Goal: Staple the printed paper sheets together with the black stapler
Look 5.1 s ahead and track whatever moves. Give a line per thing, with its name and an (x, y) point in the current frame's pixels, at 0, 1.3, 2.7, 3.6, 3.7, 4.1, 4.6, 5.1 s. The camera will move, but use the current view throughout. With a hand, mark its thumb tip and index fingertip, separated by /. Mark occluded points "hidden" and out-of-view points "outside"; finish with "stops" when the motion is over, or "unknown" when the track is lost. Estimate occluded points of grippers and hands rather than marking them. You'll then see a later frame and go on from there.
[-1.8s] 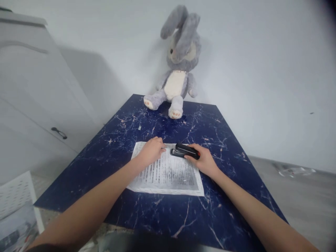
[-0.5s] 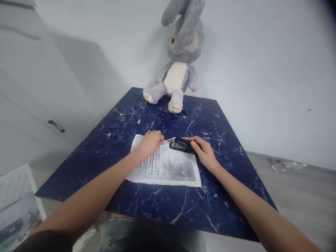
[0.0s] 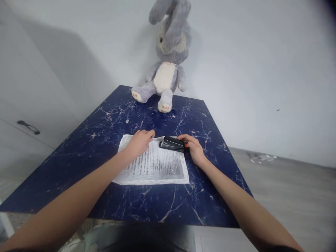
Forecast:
left hand: (151, 139)/(153, 140) (153, 135)/(160, 135) (155, 136)/(158, 135) (159, 140)/(159, 136) (160, 141)/(159, 138) (160, 138)/(159, 139) (159, 137)/(159, 137) (158, 138)/(157, 136)
right hand: (187, 145)/(178, 141) (183, 138)/(176, 139) (179, 148)/(171, 142) (177, 150)/(168, 144) (177, 151)/(168, 145) (176, 150)/(171, 144) stops

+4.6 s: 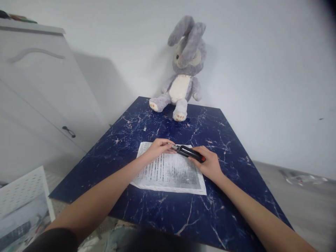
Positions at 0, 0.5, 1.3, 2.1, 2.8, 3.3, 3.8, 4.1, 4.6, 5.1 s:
black stapler: (190, 153) (188, 154) (185, 155) (190, 152) (185, 159) (187, 158) (187, 159) (187, 159) (185, 158) (188, 157)
small silver staple strip: (145, 129) (145, 129) (145, 129) (145, 129) (145, 129) (145, 129) (146, 130) (147, 130) (156, 136) (168, 145)
left hand: (176, 145)/(176, 145) (174, 146)/(173, 144) (175, 147)/(173, 142) (173, 141)/(172, 141) (178, 149)/(174, 145) (186, 162)/(182, 158) (145, 131)/(142, 128) (146, 133)/(146, 128) (146, 133)/(150, 130) (172, 147)/(170, 145)
right hand: (191, 157)/(190, 152) (192, 157)/(188, 151) (194, 162)/(183, 157) (197, 155)/(192, 150) (188, 161)/(190, 151) (190, 164)/(186, 162) (212, 143)/(214, 145) (209, 143)/(209, 141) (186, 164)/(184, 155) (188, 161)/(188, 155)

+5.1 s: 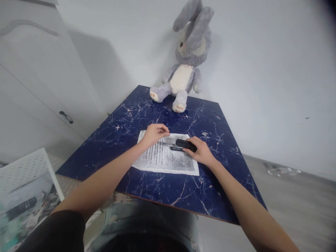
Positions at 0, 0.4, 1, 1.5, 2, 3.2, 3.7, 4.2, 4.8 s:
black stapler: (184, 146) (186, 143) (185, 143) (184, 147) (179, 148) (218, 154) (202, 132) (162, 122) (182, 159)
printed paper sheets: (166, 153) (166, 153) (166, 153) (166, 153) (166, 153) (205, 165) (198, 148) (156, 137) (166, 161)
small silver staple strip: (167, 133) (171, 138) hidden hidden hidden hidden hidden hidden (144, 118)
left hand: (171, 135)/(168, 133) (174, 140)/(174, 139) (172, 143)/(173, 143) (173, 144)/(176, 140) (172, 141)/(171, 138) (167, 130)/(165, 132) (163, 124)/(162, 127) (155, 120)/(156, 122) (167, 140)/(167, 137)
right hand: (184, 148)/(185, 143) (186, 146)/(187, 141) (187, 146)/(188, 141) (185, 148)/(187, 143) (182, 152)/(184, 146) (221, 159)/(225, 146) (205, 136)/(200, 125) (164, 125)/(159, 114) (184, 163)/(185, 159)

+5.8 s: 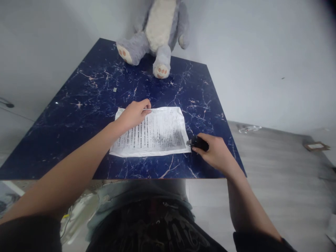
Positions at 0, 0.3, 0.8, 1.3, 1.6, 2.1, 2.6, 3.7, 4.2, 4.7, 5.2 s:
black stapler: (198, 143) (195, 148) (193, 150) (191, 154) (191, 154) (191, 154) (191, 153) (164, 116) (164, 120) (161, 116) (165, 108)
left hand: (149, 112)/(150, 111) (148, 110)/(148, 109) (157, 118)/(157, 113) (173, 153)/(181, 142) (175, 151)/(183, 144) (175, 152)/(183, 146) (175, 150)/(184, 145) (149, 98)/(152, 103) (142, 91)/(149, 104) (134, 88)/(145, 97) (138, 96)/(137, 94)
right hand: (196, 147)/(196, 144) (192, 151)/(196, 152) (190, 151)/(194, 153) (187, 153)/(190, 156) (185, 152)/(187, 154) (183, 151)/(187, 154) (183, 152)/(186, 154) (169, 120)/(168, 117) (175, 125)/(164, 116) (167, 120)/(156, 112) (170, 114)/(164, 107)

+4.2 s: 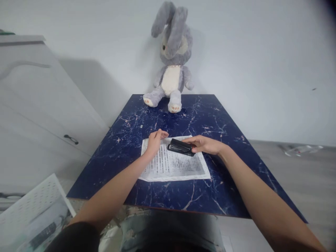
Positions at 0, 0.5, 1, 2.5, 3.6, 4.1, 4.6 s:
black stapler: (182, 147) (179, 143) (182, 136) (180, 144) (179, 142) stops
small silver staple strip: (142, 126) (142, 126) (142, 126) (142, 128) (168, 137) hidden hidden
left hand: (162, 127)/(168, 135) (157, 125)/(164, 130) (159, 130)/(159, 129) (140, 129)/(144, 127) (169, 139)/(168, 136) (168, 142)/(171, 136) (171, 143)/(172, 138)
right hand: (191, 152)/(180, 145) (184, 148)/(174, 141) (186, 142)/(180, 136) (203, 128)/(200, 127) (181, 146)/(179, 141) stops

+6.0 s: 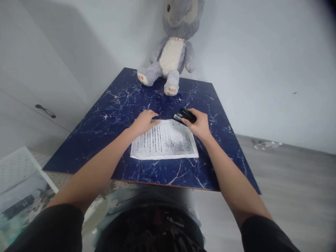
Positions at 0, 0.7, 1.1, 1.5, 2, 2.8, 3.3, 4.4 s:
black stapler: (185, 117) (195, 114) (192, 118) (189, 120) (188, 125) (190, 129) (189, 130) (191, 131)
printed paper sheets: (164, 140) (160, 137) (157, 141) (153, 135) (154, 136) (156, 135) (155, 136) (152, 136)
left hand: (161, 121)/(161, 117) (159, 121)/(160, 119) (160, 120)/(157, 120) (154, 115)/(149, 120) (156, 116)/(151, 120) (157, 117)/(151, 124) (156, 117)/(151, 123) (175, 145)/(183, 137)
right hand: (183, 119)/(184, 114) (194, 117)/(195, 111) (192, 121)/(192, 117) (190, 124)/(188, 121) (189, 129)/(186, 128) (193, 134)/(188, 133) stops

